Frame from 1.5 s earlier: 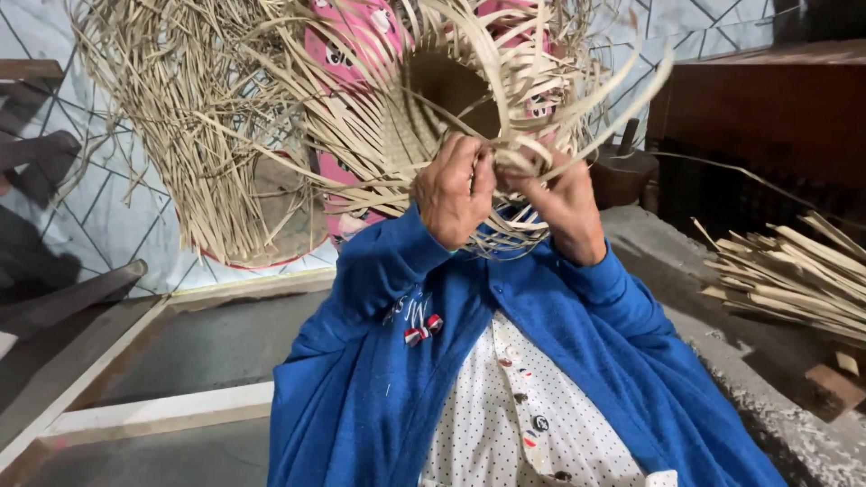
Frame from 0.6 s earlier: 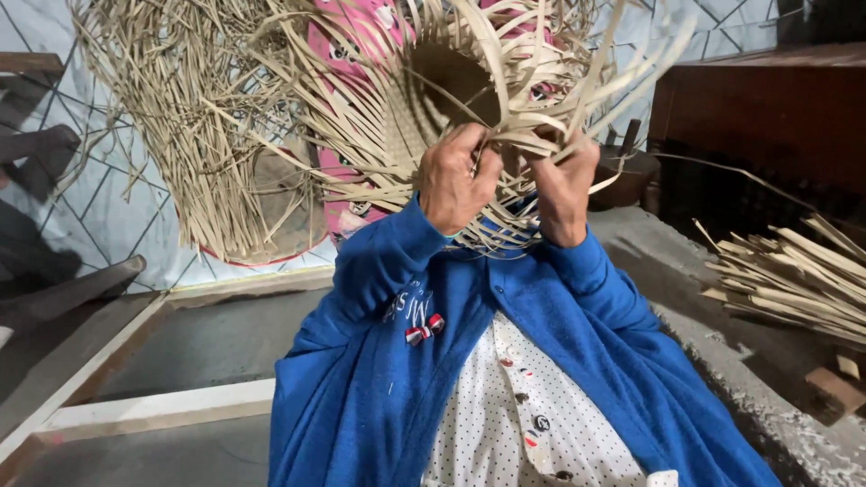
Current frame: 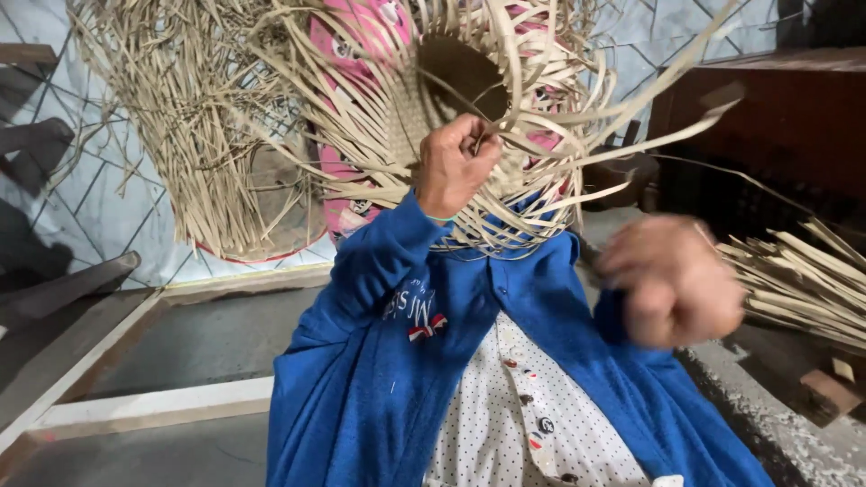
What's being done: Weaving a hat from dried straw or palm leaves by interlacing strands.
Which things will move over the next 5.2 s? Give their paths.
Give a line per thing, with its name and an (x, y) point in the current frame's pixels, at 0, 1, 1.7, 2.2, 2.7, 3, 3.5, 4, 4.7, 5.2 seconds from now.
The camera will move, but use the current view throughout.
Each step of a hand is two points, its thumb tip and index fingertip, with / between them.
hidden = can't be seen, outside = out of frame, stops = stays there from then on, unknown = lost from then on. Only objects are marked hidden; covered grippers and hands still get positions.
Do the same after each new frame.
partly woven straw hat: (460, 95) (455, 97) (448, 97) (451, 93) (455, 105) (458, 105) (477, 68) (436, 94) (404, 76) (368, 124)
left hand: (494, 140)/(493, 149) (483, 140)/(485, 151) (510, 193)/(488, 194) (487, 143)/(470, 143) (472, 164)/(467, 169) (473, 165)/(478, 166) (481, 143)/(506, 142) (433, 144)/(428, 155) (426, 146)/(437, 124) (421, 180)/(415, 197)
right hand: (626, 265)/(602, 260) (489, 150)/(496, 139) (692, 215)/(605, 217) (512, 140)/(532, 125) (498, 187)/(503, 190) (495, 191)/(505, 202) (511, 190)/(523, 164) (479, 180)/(481, 166) (440, 171)/(458, 105) (421, 121)/(409, 85)

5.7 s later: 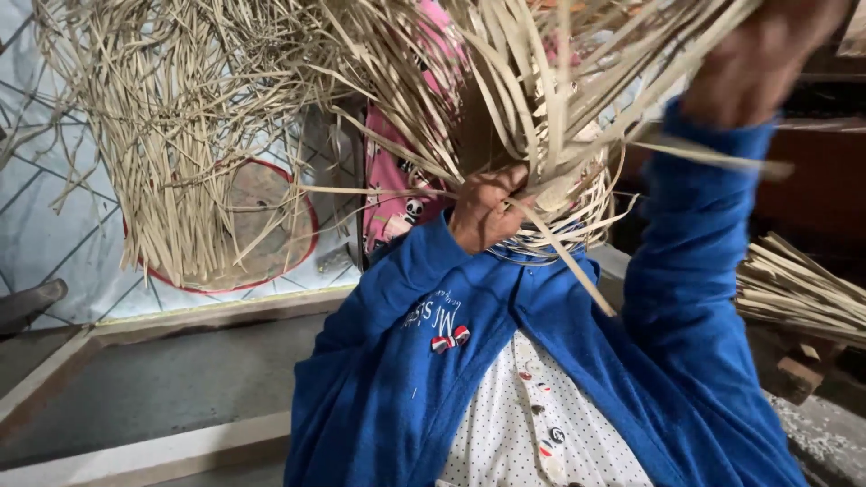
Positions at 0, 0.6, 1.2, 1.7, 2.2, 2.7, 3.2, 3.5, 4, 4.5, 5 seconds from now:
partly woven straw hat: (507, 115) (512, 93) (523, 128) (530, 145) (523, 147) (531, 146) (535, 150) (546, 154) (540, 142) (545, 139) (552, 145)
left hand: (538, 195)/(518, 203) (536, 145)/(500, 162) (520, 167)/(510, 176) (520, 190)/(527, 189) (513, 189)/(517, 187) (533, 191)/(531, 194) (541, 195)/(540, 197) (551, 198)/(538, 196) (547, 182)/(549, 178) (546, 179)/(549, 175) (557, 197)/(549, 184)

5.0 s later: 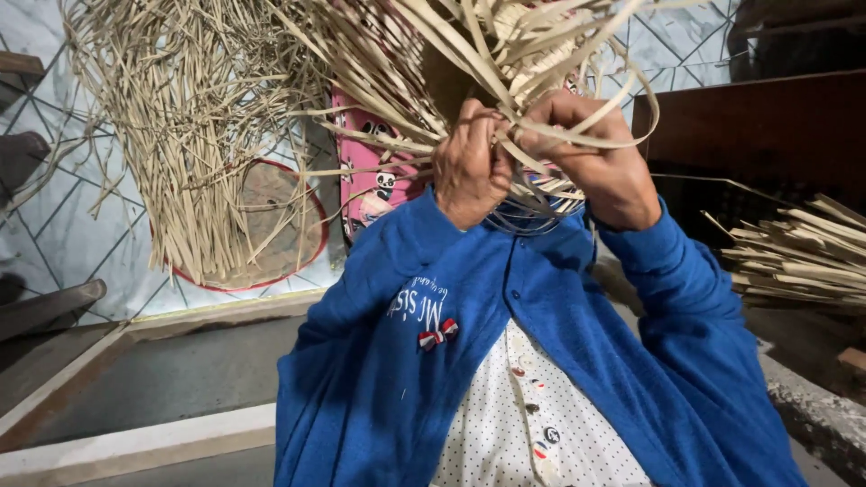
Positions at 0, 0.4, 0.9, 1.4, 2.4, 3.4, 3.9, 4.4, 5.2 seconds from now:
partly woven straw hat: (484, 70) (485, 67) (480, 70) (485, 73) (504, 71) (513, 73) (514, 84) (512, 92) (518, 90)
left hand: (507, 138)/(501, 127) (495, 120)/(493, 128) (484, 132)/(499, 106) (503, 146)/(516, 111) (492, 108)/(511, 106) (497, 83)/(497, 97) outside outside (546, 180)/(544, 188)
right hand: (523, 141)/(524, 144) (522, 114)/(515, 93) (517, 143)/(521, 122) (522, 128)/(526, 132) (536, 327)/(517, 297) (540, 154)/(531, 113) (532, 163)/(530, 128) (539, 176)/(523, 138) (520, 176)/(514, 143)

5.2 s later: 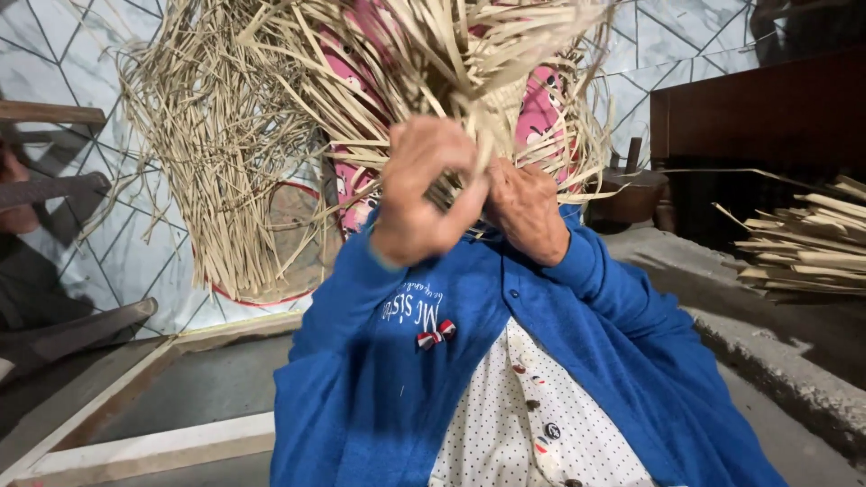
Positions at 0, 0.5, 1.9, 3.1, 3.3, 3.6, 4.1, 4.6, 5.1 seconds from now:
partly woven straw hat: (467, 92) (455, 89) (445, 94) (441, 107) (446, 107) (439, 108) (435, 122) (415, 136) (420, 142)
left hand: (478, 169)/(477, 177) (100, 209)/(95, 231) (412, 127)/(415, 142) (460, 156)/(420, 125) (436, 128)/(421, 129) (403, 143)/(414, 128) (416, 153)/(422, 157) (423, 165)/(427, 171) (419, 175)/(425, 179)
right hand: (496, 175)/(484, 143) (494, 150)/(485, 121) (480, 176)/(461, 138) (473, 182)/(461, 149) (463, 187)/(454, 148) (461, 191)/(451, 155) (470, 200)/(479, 155) (439, 150)/(433, 144) (496, 151)/(504, 142)

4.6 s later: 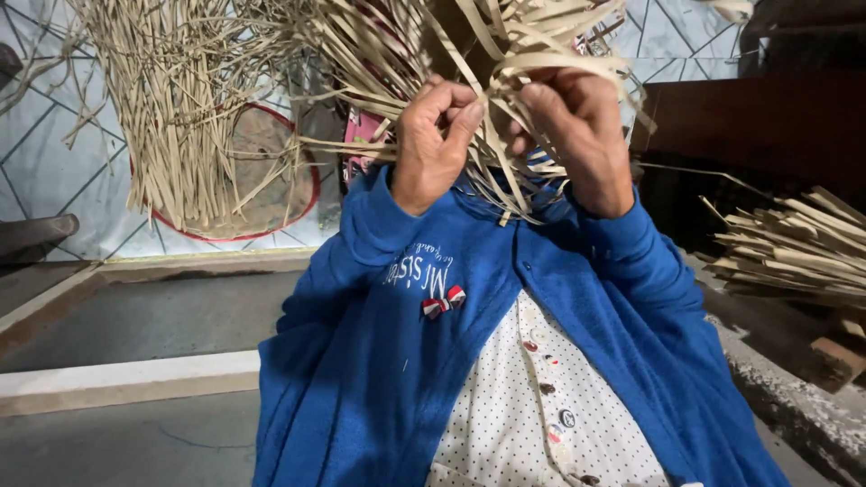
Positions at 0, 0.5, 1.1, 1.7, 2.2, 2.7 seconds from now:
partly woven straw hat: (484, 68) (480, 77) (491, 69) (509, 69) (514, 68) (517, 65)
left hand: (481, 105)/(480, 113) (470, 117)/(476, 123) (480, 122)/(495, 113) (518, 114)/(517, 120) (514, 100)/(513, 106) (540, 106)/(517, 102)
right hand: (523, 87)/(506, 81) (563, 105)/(575, 96) (506, 119)/(517, 116) (523, 137)/(524, 136) (534, 137)/(545, 134) (554, 108)/(551, 108)

